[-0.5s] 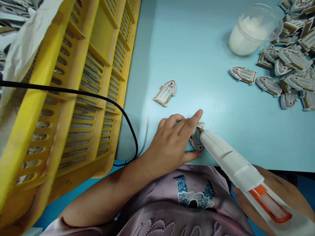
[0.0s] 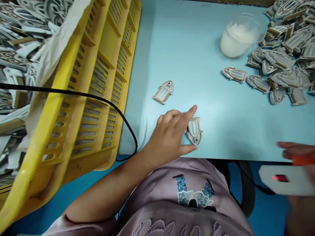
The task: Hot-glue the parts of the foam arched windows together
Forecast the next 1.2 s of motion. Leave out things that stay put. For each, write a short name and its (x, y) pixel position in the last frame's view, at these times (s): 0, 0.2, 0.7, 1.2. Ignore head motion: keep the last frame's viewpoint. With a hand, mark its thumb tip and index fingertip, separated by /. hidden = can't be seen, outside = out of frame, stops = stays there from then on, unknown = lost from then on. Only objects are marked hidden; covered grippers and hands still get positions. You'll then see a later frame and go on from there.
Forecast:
white hot glue gun: hidden hidden (288, 135) (250, 113)
left hand: (195, 146)/(196, 108) (186, 130)/(184, 116) (186, 127)/(186, 129) (178, 117)/(181, 121)

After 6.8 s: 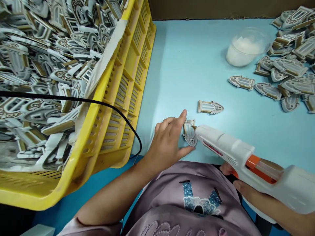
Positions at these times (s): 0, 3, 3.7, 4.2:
white hot glue gun: (241, 159) outside outside outside
white and gold foam arched window: (190, 132) (188, 131) (243, 153) (241, 155)
left hand: (191, 147)/(187, 110) (190, 139)/(175, 104) (227, 171)/(255, 115) (226, 176)/(246, 120)
right hand: (234, 180)/(230, 170) outside (310, 142)/outside outside

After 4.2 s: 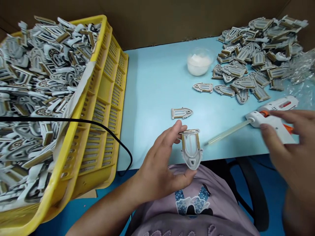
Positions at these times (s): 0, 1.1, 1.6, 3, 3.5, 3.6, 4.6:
white and gold foam arched window: (181, 113) (181, 113) (181, 113) (181, 113) (181, 113) (181, 113) (177, 133)
white and gold foam arched window: (191, 148) (198, 163) (197, 152) (181, 164) (182, 169) (182, 169) (151, 140)
left hand: (192, 169)/(180, 122) (193, 184)/(194, 136) (191, 179)/(190, 138) (163, 144)/(184, 148) (167, 149)/(189, 155) (167, 149)/(188, 156) (141, 125)/(162, 129)
right hand: (262, 126)/(271, 113) (246, 137)/(252, 119) (212, 150)/(205, 155) (183, 188)/(181, 195) (190, 174)/(186, 157) (189, 172)/(184, 159) (186, 135)/(173, 121)

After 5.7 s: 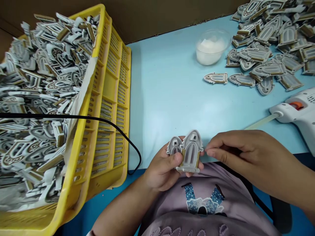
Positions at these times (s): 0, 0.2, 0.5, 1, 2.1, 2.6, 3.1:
white and gold foam arched window: (190, 153) (190, 153) (191, 154) (190, 156) (196, 156) (203, 156) (202, 160)
white and gold foam arched window: (175, 149) (176, 148) (178, 148) (176, 152) (180, 155) (183, 156) (184, 157)
left hand: (181, 154)/(193, 143) (181, 149)/(196, 146) (180, 147)/(199, 148) (182, 158)/(196, 150) (195, 169)/(198, 152) (203, 176)/(199, 151) (206, 187)/(203, 147)
right hand: (207, 148)/(205, 158) (216, 150)/(217, 159) (227, 136)/(227, 142) (212, 146)/(206, 152) unknown

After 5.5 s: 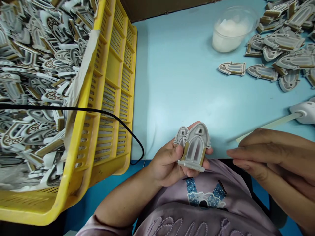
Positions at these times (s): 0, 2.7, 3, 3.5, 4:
white and gold foam arched window: (195, 147) (226, 137) (300, 64) hidden hidden
white and gold foam arched window: (182, 140) (207, 137) (270, 77) hidden hidden
left hand: (181, 145)/(203, 136) (226, 134)/(228, 127) (289, 51)/(312, 55) outside outside
right hand: (237, 162)/(226, 157) outside (305, 193)/(283, 176) outside outside

